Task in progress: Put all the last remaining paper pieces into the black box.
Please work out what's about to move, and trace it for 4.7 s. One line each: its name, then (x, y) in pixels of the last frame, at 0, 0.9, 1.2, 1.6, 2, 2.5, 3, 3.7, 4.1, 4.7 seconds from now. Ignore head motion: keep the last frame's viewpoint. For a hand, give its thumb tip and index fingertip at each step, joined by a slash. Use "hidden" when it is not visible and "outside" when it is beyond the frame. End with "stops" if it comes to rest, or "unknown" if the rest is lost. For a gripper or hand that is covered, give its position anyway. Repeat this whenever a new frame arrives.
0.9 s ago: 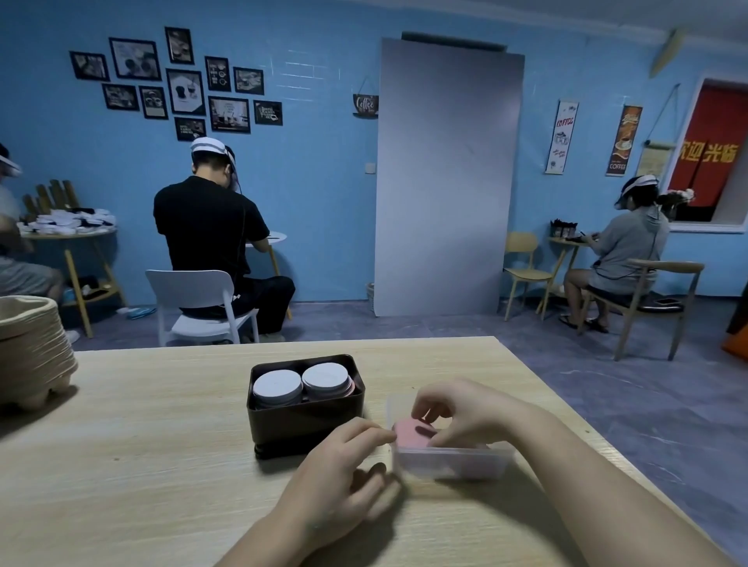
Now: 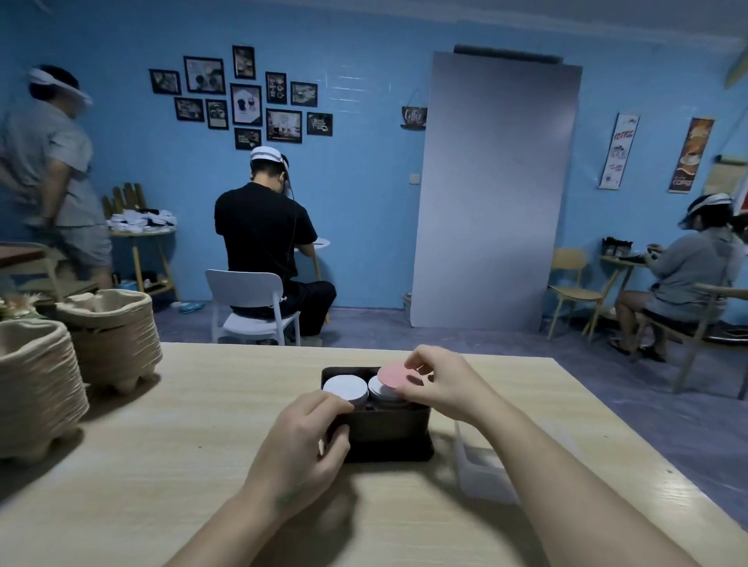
pink round paper piece: hidden (548, 485) (548, 485) (553, 485) (546, 480) (547, 478) (542, 481) (521, 432) (400, 386) (346, 386)
left hand: (342, 428)/(352, 416) (456, 448)/(463, 437) (514, 451)/(531, 450) (539, 467)/(540, 461) (540, 466)/(553, 461) (550, 482)/(556, 453) (532, 465)/(554, 458) (518, 455)/(516, 418) (399, 403)/(396, 379) (349, 402)/(341, 369)
right hand: (397, 387)/(409, 373) (541, 435)/(542, 432) (587, 465)/(587, 462) (587, 464)/(586, 462) (588, 465)/(588, 468) (592, 464)/(588, 465) (589, 465)/(584, 466) (574, 461)/(566, 457) (521, 450)/(519, 452) (474, 432)/(476, 434)

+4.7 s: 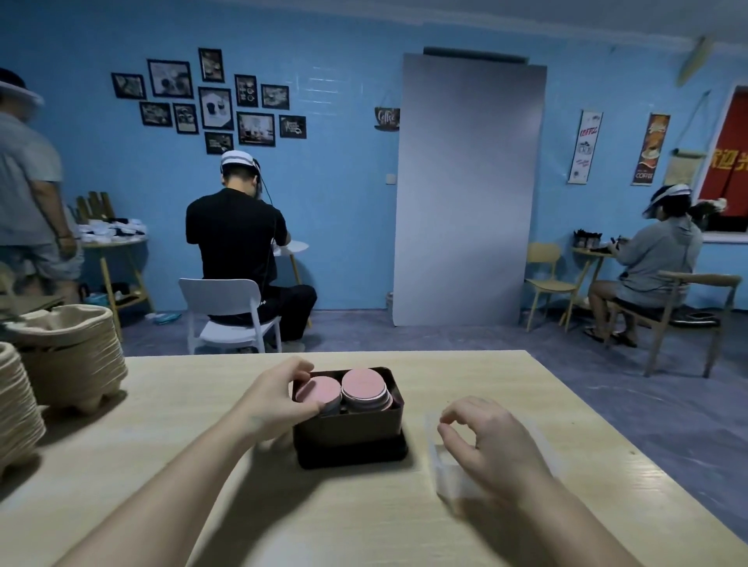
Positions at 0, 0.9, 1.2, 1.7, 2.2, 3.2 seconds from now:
pink round paper piece: (516, 474) (516, 474) (516, 474) (524, 475) (520, 464) (324, 390)
left hand: (321, 407)/(313, 374) (364, 384)/(369, 372) (445, 419)/(450, 404) (510, 464)/(510, 455) (519, 456)/(520, 446) (324, 408)/(325, 376)
right hand: (444, 429)/(446, 430) (461, 428)/(461, 430) (519, 431)/(516, 432) (547, 451)/(546, 457) (551, 451)/(546, 458) (427, 452)/(436, 454)

